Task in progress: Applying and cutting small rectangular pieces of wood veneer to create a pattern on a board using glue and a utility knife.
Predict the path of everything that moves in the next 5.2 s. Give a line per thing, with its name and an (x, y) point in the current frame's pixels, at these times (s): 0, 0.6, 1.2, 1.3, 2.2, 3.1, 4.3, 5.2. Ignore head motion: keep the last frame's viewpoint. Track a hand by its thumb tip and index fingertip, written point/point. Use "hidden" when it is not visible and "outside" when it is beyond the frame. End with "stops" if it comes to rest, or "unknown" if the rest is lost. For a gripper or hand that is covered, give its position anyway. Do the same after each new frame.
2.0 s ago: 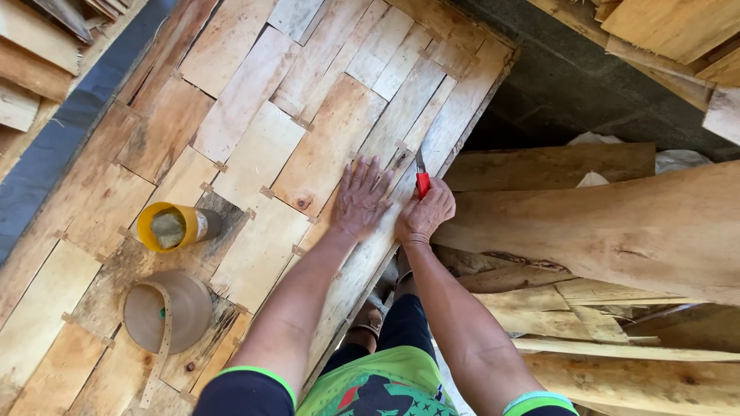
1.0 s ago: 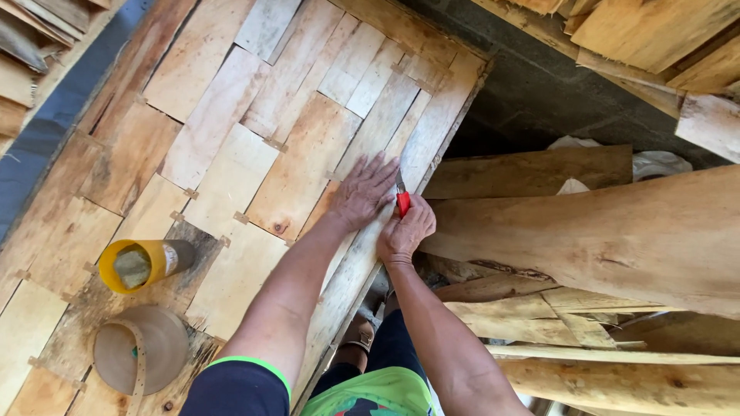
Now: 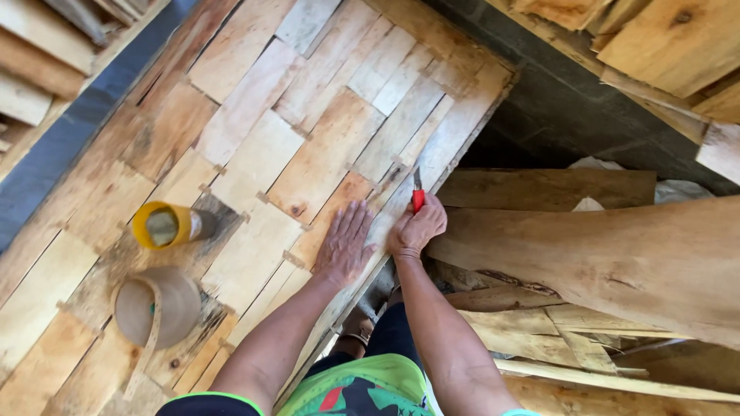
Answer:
red utility knife: (417, 195) (391, 190) (349, 219) (331, 241) (265, 274) (252, 288) outside outside
strip of perforated brown paper tape: (146, 356) (146, 356) (146, 356) (146, 356) (146, 356) (146, 356) (189, 323) (235, 371)
left hand: (377, 244)/(369, 209) (287, 331)/(261, 304) (257, 374)/(214, 369) (265, 364)/(224, 359) outside outside outside outside
right hand: (413, 205)/(422, 195) (392, 198)/(401, 186) (360, 233)/(365, 219) (347, 248)/(346, 233) (291, 280)/(279, 258) (276, 291)/(263, 267) outside outside

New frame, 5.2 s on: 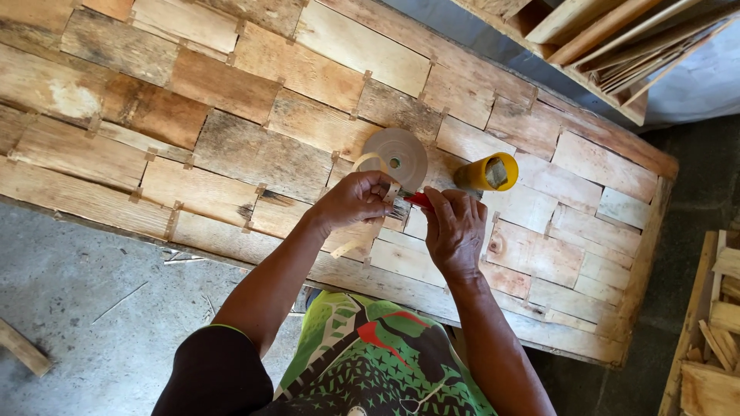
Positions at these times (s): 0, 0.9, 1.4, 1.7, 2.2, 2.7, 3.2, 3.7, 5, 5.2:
red utility knife: (419, 200) (468, 225) (458, 238) (506, 267) stops
strip of perforated brown paper tape: (368, 226) (325, 232) (365, 219) (429, 247) (476, 202) (482, 154) (506, 172) (508, 185) (499, 179) (524, 197)
left hand: (389, 211)/(399, 187) (355, 190)/(348, 146) (386, 209)/(382, 208) (441, 240)/(444, 237) (503, 204)/(507, 181) (496, 169)/(463, 157) (529, 182)/(527, 177) (528, 170)/(521, 176) (504, 167)/(461, 157) (499, 167)/(458, 157)
right hand: (421, 206)/(428, 189) (467, 238)/(476, 221) (451, 245)/(465, 228) (454, 235)/(436, 231) (496, 229)/(487, 230) (509, 185)/(511, 186) (523, 195)/(521, 194) (515, 213)/(537, 199) (541, 202)/(551, 204) (592, 216)/(606, 221)

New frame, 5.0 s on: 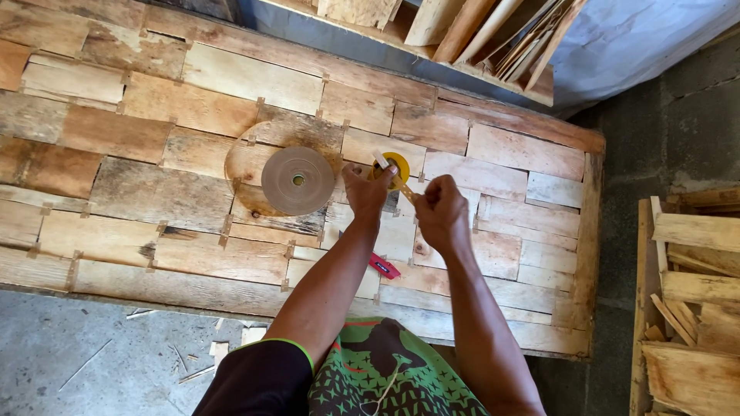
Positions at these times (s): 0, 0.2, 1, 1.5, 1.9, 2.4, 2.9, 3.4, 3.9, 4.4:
red utility knife: (382, 266) (382, 266) (382, 266) (382, 266) (382, 266) (382, 266) (382, 266) (382, 266) (382, 266) (351, 245)
strip of perforated brown paper tape: (397, 180) (417, 192) (383, 168) (407, 201) (412, 128) (366, 152) (406, 205) (405, 191) (351, 215) (322, 222)
left hand: (394, 168)/(356, 166) (391, 168)/(355, 167) (392, 169)/(367, 167) (386, 166)/(364, 172) (362, 166)/(363, 160) (385, 170)/(363, 166) (383, 167)/(362, 172) (350, 185)/(380, 196) (334, 177)/(334, 172) (304, 192)/(306, 193)
right hand: (417, 194)/(428, 194) (438, 198)/(449, 200) (395, 178)/(406, 177) (427, 207)/(439, 210) (430, 151)/(439, 153) (392, 178)/(402, 178) (423, 220)/(432, 224) (429, 209)/(443, 204) (381, 255)/(389, 251) (343, 265)/(362, 246)

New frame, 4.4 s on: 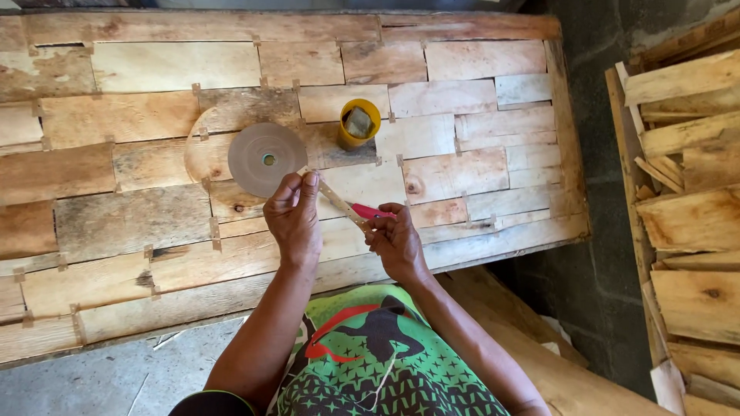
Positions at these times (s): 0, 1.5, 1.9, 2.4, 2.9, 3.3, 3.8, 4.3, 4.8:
red utility knife: (371, 213) (523, 140) (525, 128) (505, 91) (491, 82) (486, 80) (481, 85) (483, 79) (479, 89)
strip of perforated brown paper tape: (336, 200) (441, 215) hidden hidden hidden hidden hidden hidden hidden
left hand: (312, 177)/(314, 178) (436, 184)/(433, 186) (455, 172)/(448, 175) (440, 157)/(439, 157) (431, 161)/(438, 149) (431, 160)/(440, 147) (436, 160)/(436, 158) stops
right hand: (369, 234)/(380, 210) (487, 172)/(501, 163) (495, 166)/(506, 160) (486, 127)/(483, 128) (477, 113)/(469, 113) (475, 106)/(467, 109) (472, 120)/(470, 116) (470, 107)/(467, 109) (473, 128)/(474, 123)

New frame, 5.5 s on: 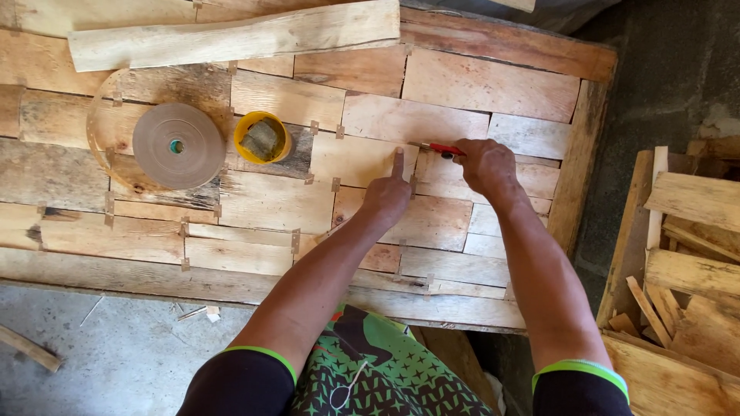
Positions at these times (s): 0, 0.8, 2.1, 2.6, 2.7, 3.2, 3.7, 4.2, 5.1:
red utility knife: (442, 149) (428, 149) (398, 153) (406, 153) (407, 153) (418, 153) (427, 156) (444, 164) (478, 177)
left hand: (388, 197)/(398, 186) (405, 192)/(400, 192) (388, 201)/(386, 198) (386, 202)/(385, 199) (385, 203)/(384, 200) (386, 199)/(385, 200) (384, 200)/(381, 203) (385, 200)/(380, 201) (369, 207)/(361, 210)
right hand: (455, 156)/(457, 156) (462, 154)/(460, 153) (427, 168)/(413, 146) (438, 171)/(419, 147) (438, 171)/(419, 148) (454, 173)/(432, 147) (461, 176)/(439, 149) (479, 185)/(456, 157) (427, 158)/(424, 150)

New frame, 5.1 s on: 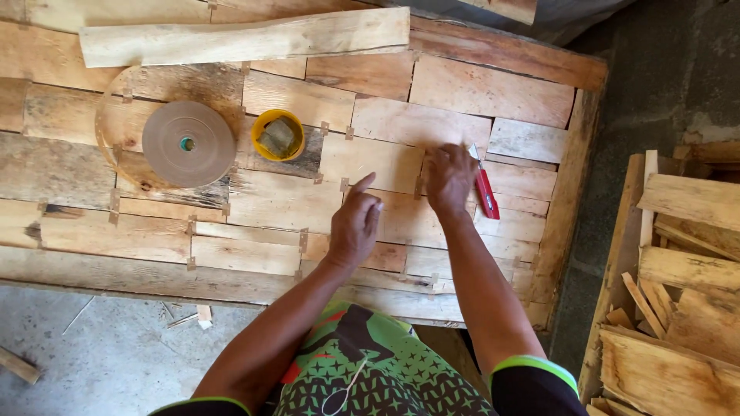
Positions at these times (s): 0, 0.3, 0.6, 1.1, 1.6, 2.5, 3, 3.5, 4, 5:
red utility knife: (484, 186) (484, 186) (484, 186) (484, 186) (484, 186) (484, 186) (484, 186) (484, 186) (476, 165) (491, 163)
strip of perforated brown paper tape: (375, 208) (327, 199) (298, 205) (312, 206) (302, 204) (321, 193) (336, 193) (371, 203) (418, 152) (382, 169)
long pale wood veneer strip: (246, 42) (246, 42) (246, 42) (247, 43) outside outside outside outside hidden hidden
left hand: (381, 204)/(374, 207) (321, 196)/(320, 197) (274, 206)/(275, 205) (295, 212)/(294, 210) (286, 204)/(286, 202) (302, 197)/(301, 194) (323, 193)/(323, 192) (372, 203)/(367, 212) (411, 180)/(408, 180) (364, 148)/(365, 147)
right hand: (433, 159)/(430, 151) (414, 139)/(414, 137) (434, 98)/(430, 92) (345, 26)/outside (379, 44)/(383, 27) outside outside (484, 170)/(502, 160) (470, 185)/(485, 176) (480, 185)/(504, 169)

